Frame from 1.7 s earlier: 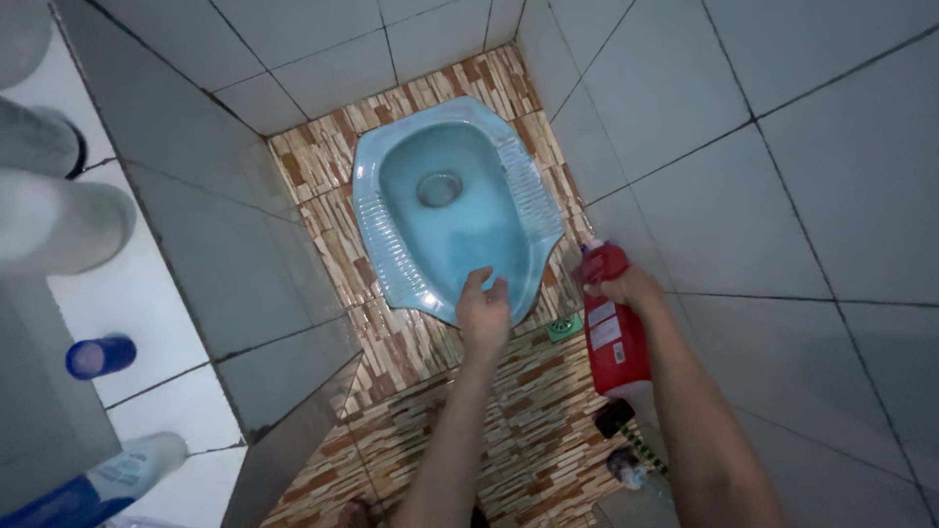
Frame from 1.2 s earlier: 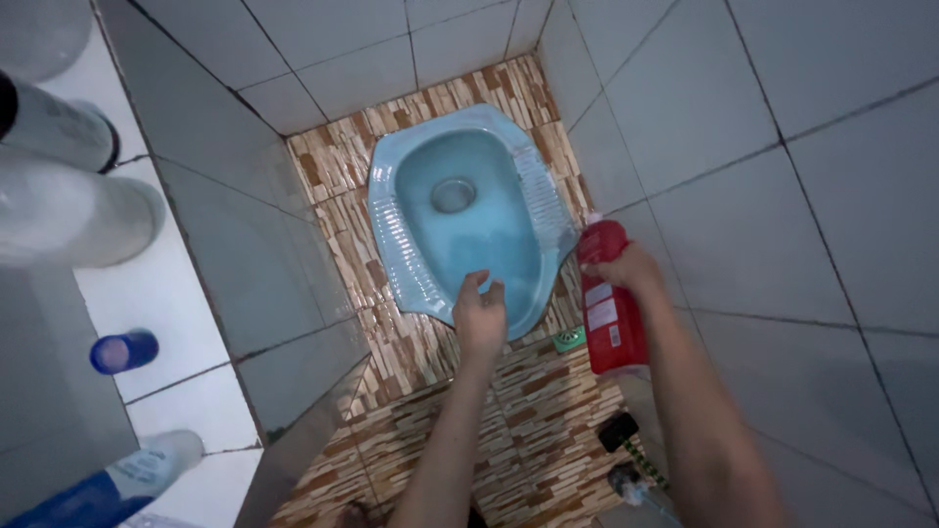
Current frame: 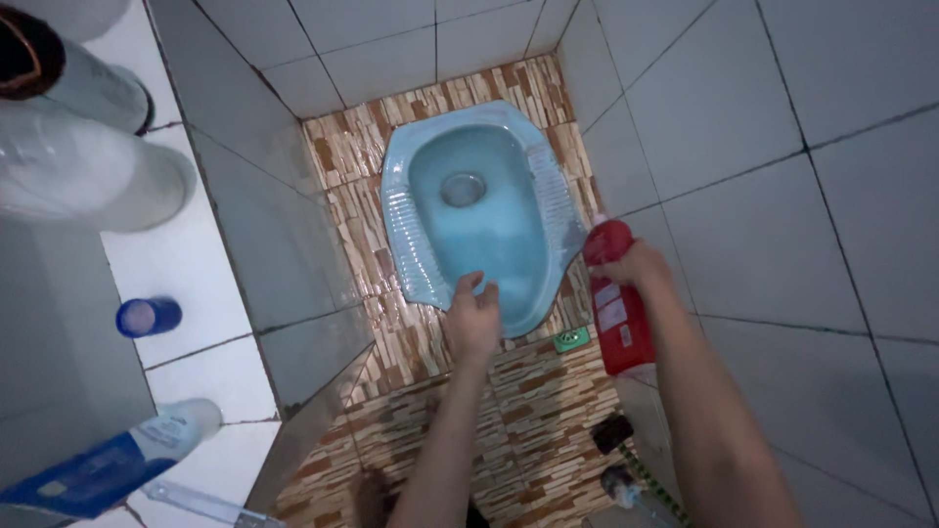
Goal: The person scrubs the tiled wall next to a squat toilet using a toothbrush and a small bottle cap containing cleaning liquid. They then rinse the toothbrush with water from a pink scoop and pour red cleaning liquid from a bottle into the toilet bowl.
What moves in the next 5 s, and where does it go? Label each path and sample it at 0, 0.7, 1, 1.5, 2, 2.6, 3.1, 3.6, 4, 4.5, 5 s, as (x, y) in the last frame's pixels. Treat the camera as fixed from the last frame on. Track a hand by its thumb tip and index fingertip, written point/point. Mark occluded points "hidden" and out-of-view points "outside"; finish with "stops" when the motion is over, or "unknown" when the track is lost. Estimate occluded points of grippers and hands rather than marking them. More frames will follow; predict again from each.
red cleaning liquid bottle: (619, 301) (616, 350) (603, 373) (584, 410) (555, 446) (520, 462) (487, 434) (478, 418) (549, 423) (573, 408) (533, 365)
left hand: (492, 284)/(477, 274) (486, 324)/(475, 312) (474, 352)/(465, 338) (452, 391)/(444, 371) (437, 413)/(433, 398) (410, 429)/(407, 417) (391, 423)/(387, 408) (389, 419)/(382, 400) (411, 402)/(404, 386) (444, 385)/(433, 372) (421, 351)/(410, 338)
right hand: (592, 275)/(616, 258) (589, 321)/(614, 302) (580, 346)/(608, 322) (562, 382)/(594, 363) (532, 415)/(576, 395) (495, 439)/(536, 409) (461, 413)/(496, 376) (448, 398)/(484, 362) (520, 404)/(547, 375) (546, 388)/(571, 352) (506, 351)/(528, 311)

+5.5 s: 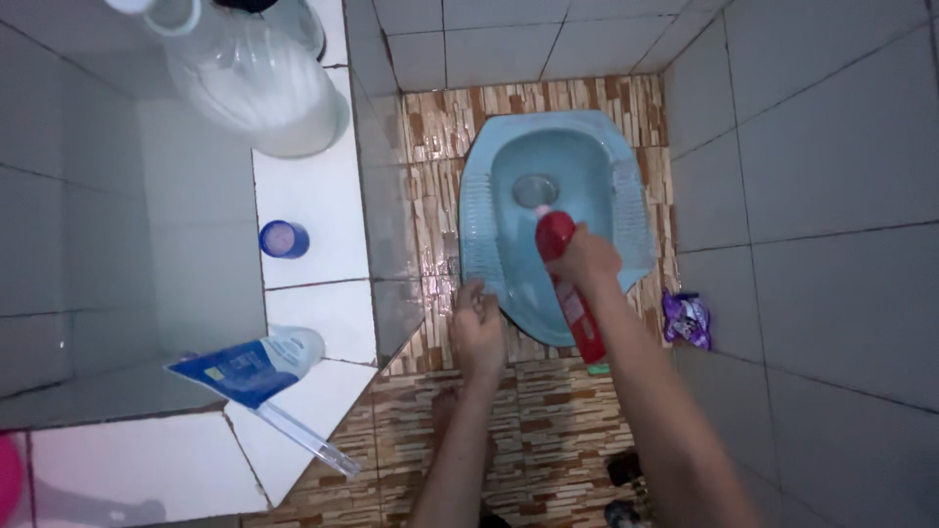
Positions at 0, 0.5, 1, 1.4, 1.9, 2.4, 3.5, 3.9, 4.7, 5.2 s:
red cleaning liquid bottle: (571, 287) (576, 237) (583, 246) (620, 199) (611, 174) (648, 183) (626, 343) (639, 379) (562, 317) (552, 331)
left hand: (491, 295)/(479, 281) (484, 267)/(474, 254) (494, 260)/(487, 249) (508, 250)/(502, 240) (514, 229)/(507, 217) (519, 211)/(512, 203) (517, 274)/(511, 262) (495, 331)/(492, 322) (458, 390)/(447, 368) (454, 354)/(447, 334)
right hand: (549, 269)/(578, 238) (555, 218)/(580, 189) (562, 228)/(591, 202) (600, 178)/(645, 139) (591, 153)/(628, 120) (629, 158)/(662, 133) (603, 315)/(629, 298) (619, 345)/(640, 330) (534, 291)/(570, 265) (523, 300)/(558, 278)

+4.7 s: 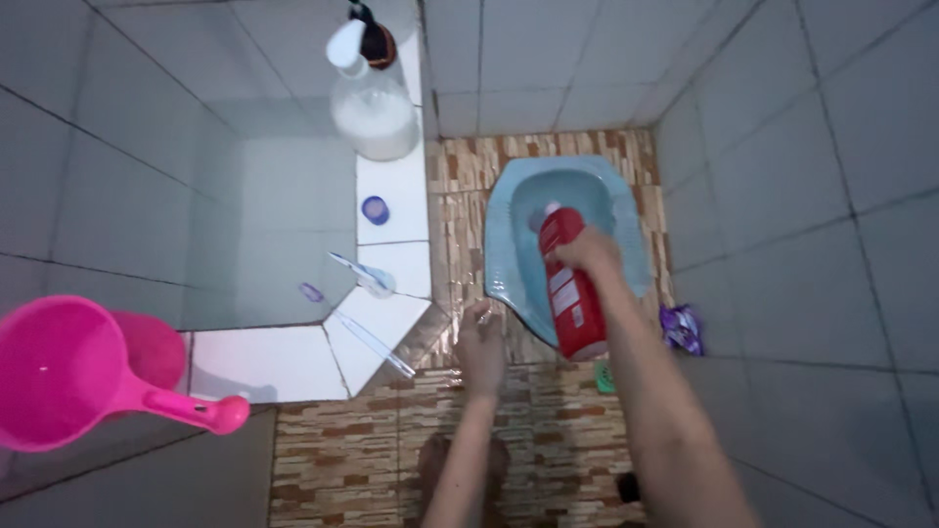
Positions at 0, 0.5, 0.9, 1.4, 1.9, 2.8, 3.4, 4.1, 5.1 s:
red cleaning liquid bottle: (572, 285) (562, 297) (590, 241) (622, 309) (590, 366) (347, 176) (331, 140) (303, 119) (339, 182)
small blue bottle cap: (376, 210) (376, 210) (376, 210) (376, 210) (376, 210) (376, 210) (364, 196) (333, 219) (298, 332)
left hand: (495, 316)/(487, 302) (493, 290)/(487, 280) (521, 261)/(513, 253) (602, 281)/(572, 237) (585, 323)/(584, 295) (280, 180)/(281, 167) (351, 208)/(343, 185) (325, 234)/(312, 213) (282, 369)/(265, 341)
right hand: (551, 262)/(578, 247) (542, 273)/(569, 260) (567, 217)/(597, 183) (606, 304)/(630, 239) (596, 332)/(617, 287) (387, 180)/(425, 125) (366, 170)/(401, 114) (337, 159)/(374, 94) (392, 388)/(400, 379)

